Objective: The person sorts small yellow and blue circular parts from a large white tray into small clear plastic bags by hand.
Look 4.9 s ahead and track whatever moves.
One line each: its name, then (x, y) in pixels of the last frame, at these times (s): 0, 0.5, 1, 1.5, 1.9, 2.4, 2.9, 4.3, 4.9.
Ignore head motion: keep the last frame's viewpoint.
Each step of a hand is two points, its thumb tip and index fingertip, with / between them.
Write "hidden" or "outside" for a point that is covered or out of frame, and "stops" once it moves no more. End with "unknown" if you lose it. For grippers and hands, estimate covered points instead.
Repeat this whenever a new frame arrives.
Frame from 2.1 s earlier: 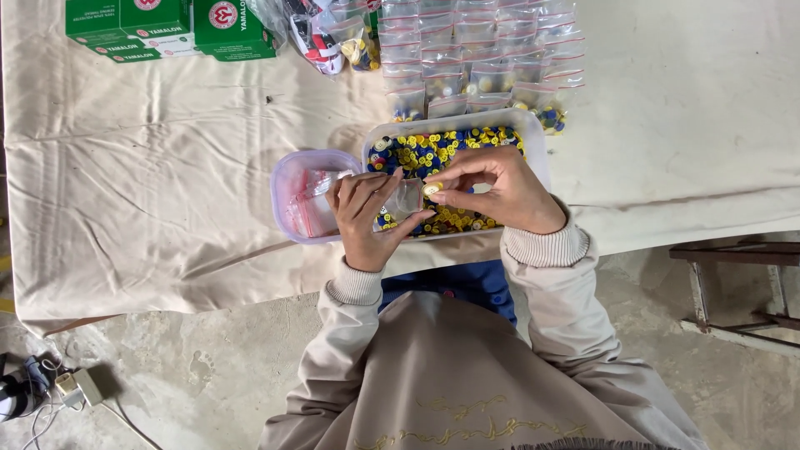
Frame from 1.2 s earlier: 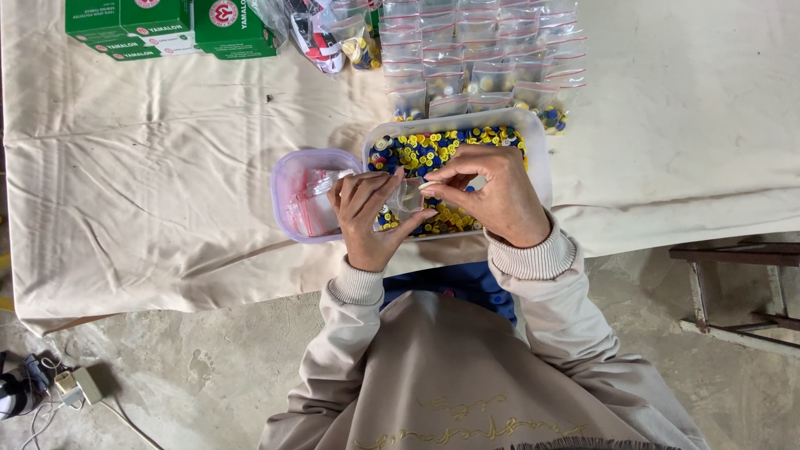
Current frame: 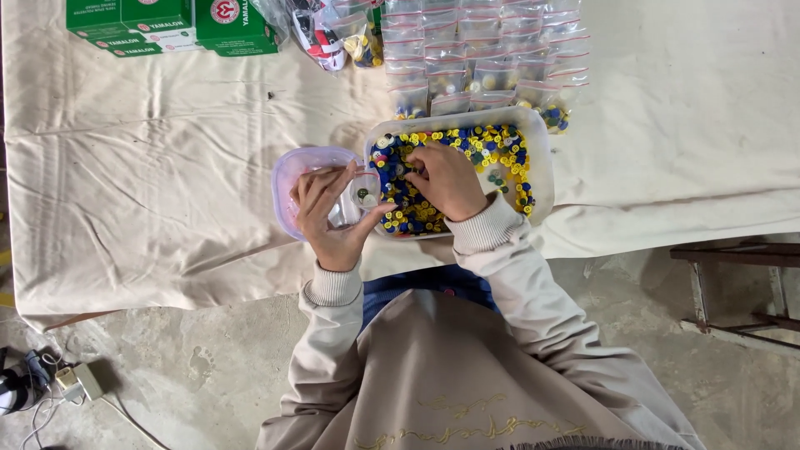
small clear zip bag: (364, 191) (363, 191) (397, 196) (407, 197) (405, 198) (367, 191) (368, 191) (407, 200) (378, 192)
blue and white buttons: hidden (393, 171) (435, 176) (422, 195) (410, 195) hidden hidden hidden hidden
yellow button: hidden hidden hidden hidden hidden hidden hidden (413, 198) (385, 198)
left hand: (399, 202)/(354, 163) (397, 201)/(352, 163) (423, 203)/(394, 171) (428, 203)/(404, 172) (432, 205)/(402, 173) (400, 198)/(359, 163) (400, 199)/(357, 162) (433, 207)/(406, 178) (410, 202)/(369, 164)
right hand: (410, 173)/(410, 163) (396, 173)/(396, 172) (439, 184)/(437, 178) (429, 201)/(420, 185) (411, 190)/(413, 173) (398, 191)/(395, 187) (377, 202)/(391, 205) (419, 199)/(420, 188) (415, 161)/(417, 154)

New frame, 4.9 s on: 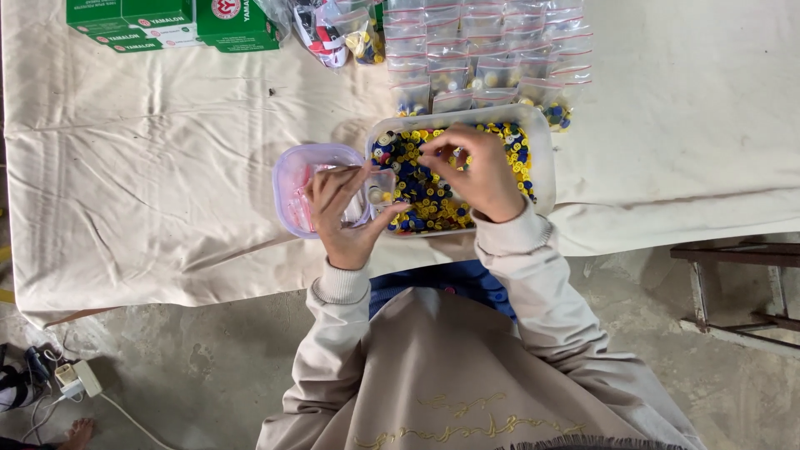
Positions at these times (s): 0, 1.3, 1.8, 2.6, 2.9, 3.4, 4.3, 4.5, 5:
small clear zip bag: (381, 190) (394, 194) (401, 195) (386, 193) (380, 191) (380, 191) (403, 193) (395, 194) (374, 189)
blue button: hidden (429, 165) (408, 189) hidden hidden hidden hidden hidden hidden
white button: hidden hidden hidden hidden hidden (404, 163) (413, 182) hidden hidden
left hand: (412, 200)/(372, 162) (419, 204)/(387, 170) (425, 204)/(396, 168) (410, 202)/(376, 166) (406, 202)/(368, 167) (406, 202)/(368, 167) (427, 205)/(397, 168) (421, 206)/(386, 167) (405, 201)/(360, 163)
right hand: (418, 160)/(420, 152) (423, 169)/(428, 157) (414, 190)/(411, 172) (411, 148)/(413, 150) (395, 168)/(407, 166) (405, 163)/(408, 165) (413, 196)/(410, 181) (421, 158)/(419, 145) (396, 175)/(403, 167)

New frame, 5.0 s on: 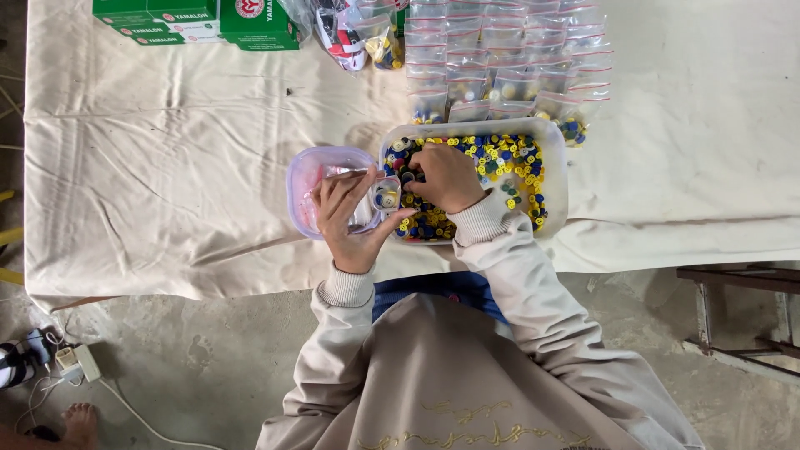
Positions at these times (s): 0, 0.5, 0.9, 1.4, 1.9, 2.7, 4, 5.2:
small clear zip bag: (388, 194) (389, 193) (391, 197) (415, 199) (418, 201) (416, 200) (402, 198) (414, 200)
dark green and white buttons: hidden hidden (411, 179) (444, 185) (422, 193) hidden hidden hidden
left hand: (418, 207)/(376, 167) (418, 207)/(378, 169) (419, 209)/(382, 173) (438, 214)/(410, 178) (441, 212)/(413, 176) (439, 214)/(411, 178) (428, 209)/(396, 173) (436, 210)/(408, 177)
right hand: (409, 179)/(415, 171) (406, 179)/(412, 178) (411, 182)/(415, 176) (440, 192)/(442, 176) (428, 194)/(425, 185) (436, 181)/(438, 168) (427, 189)/(428, 172) (429, 198)/(425, 159)

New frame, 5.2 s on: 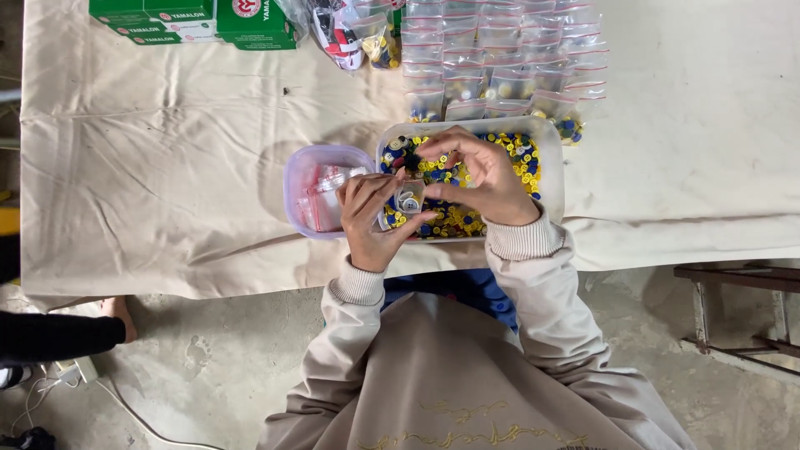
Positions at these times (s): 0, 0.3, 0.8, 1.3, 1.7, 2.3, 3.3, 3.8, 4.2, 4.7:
small clear zip bag: (409, 198) (398, 195) (394, 196) (401, 198) (415, 198) (413, 197) (442, 215) (414, 173) (368, 50) (367, 50)
left hand: (431, 207)/(403, 174) (422, 205)/(389, 167) (418, 207)/(385, 171) (425, 209)/(396, 174) (429, 202)/(408, 176) (416, 195)/(406, 173) (453, 212)/(462, 210) (406, 171)/(404, 164) (368, 50)/(364, 39) (365, 75)/(350, 72)
right hand: (424, 195)/(420, 156) (430, 181)/(430, 167) (425, 192)/(431, 190) (437, 188)/(435, 171) (429, 198)/(421, 178) (403, 212)/(417, 190) (451, 200)/(448, 189) (469, 205)/(467, 186) (474, 210)/(473, 198) (470, 211)/(469, 198)

